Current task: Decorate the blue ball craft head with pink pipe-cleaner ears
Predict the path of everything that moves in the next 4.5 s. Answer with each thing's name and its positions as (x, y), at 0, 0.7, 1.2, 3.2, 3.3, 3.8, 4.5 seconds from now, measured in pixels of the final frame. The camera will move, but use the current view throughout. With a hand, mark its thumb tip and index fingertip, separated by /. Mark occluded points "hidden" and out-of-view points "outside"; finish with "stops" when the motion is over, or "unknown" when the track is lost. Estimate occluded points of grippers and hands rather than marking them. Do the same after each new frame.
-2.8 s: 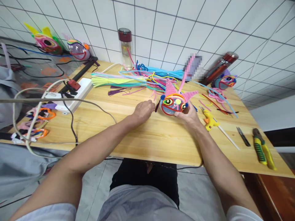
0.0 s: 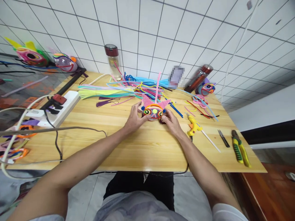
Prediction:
left hand: (150, 116)/(142, 103) (138, 108)/(136, 119) (142, 114)/(138, 125) (171, 136)/(159, 141) (171, 136)/(159, 141) (161, 133)/(148, 136) (185, 137)/(172, 142)
right hand: (161, 116)/(161, 109) (172, 109)/(169, 113) (173, 109)/(170, 116) (180, 99)/(180, 111) (200, 81)/(198, 92) (202, 79)/(199, 89) (201, 85)/(200, 93)

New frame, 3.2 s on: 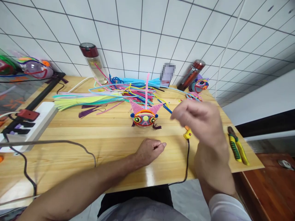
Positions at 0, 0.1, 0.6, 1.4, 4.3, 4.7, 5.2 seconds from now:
dark red metal thermos: (189, 77) (189, 77) (189, 77) (189, 77) (221, 149) (221, 149) (224, 149)
round thermos lid: (199, 64) (199, 64) (199, 64) (199, 64) (255, 148) (249, 146) (246, 145)
left hand: (165, 144)/(153, 151) (165, 144)/(153, 151) (154, 142)/(141, 147) (181, 145)/(167, 150) (191, 156)/(186, 141) (215, 165)/(206, 132) (221, 168)/(216, 141)
right hand: (170, 110)/(171, 123) (192, 82)/(191, 95) (195, 78)/(192, 89) (194, 84)/(194, 93) (246, 160)/(265, 141) (243, 140)/(245, 135) unknown

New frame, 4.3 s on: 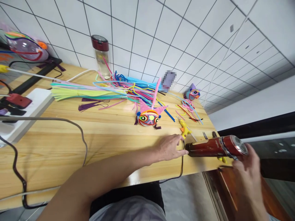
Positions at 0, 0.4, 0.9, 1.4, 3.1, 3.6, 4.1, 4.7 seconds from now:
round thermos lid: (236, 146) (233, 145) (232, 144) (231, 144) (237, 145) (232, 144) (235, 144) (238, 144)
left hand: (188, 154)/(182, 141) (205, 161)/(199, 134) (210, 164)/(206, 142) (210, 161)/(206, 143) (206, 162)/(201, 145) stops
right hand: (229, 156)/(242, 142) (228, 140)/(229, 137) unknown

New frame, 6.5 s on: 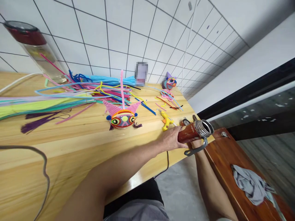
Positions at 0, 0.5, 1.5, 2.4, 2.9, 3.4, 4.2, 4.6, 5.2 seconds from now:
dark red metal thermos: (191, 132) (190, 133) (188, 136) (187, 164) (186, 193) (232, 214) outside outside outside
round thermos lid: (204, 121) (185, 123) stops
left hand: (188, 148)/(182, 131) (182, 130)/(181, 122) (163, 117)/(165, 122) stops

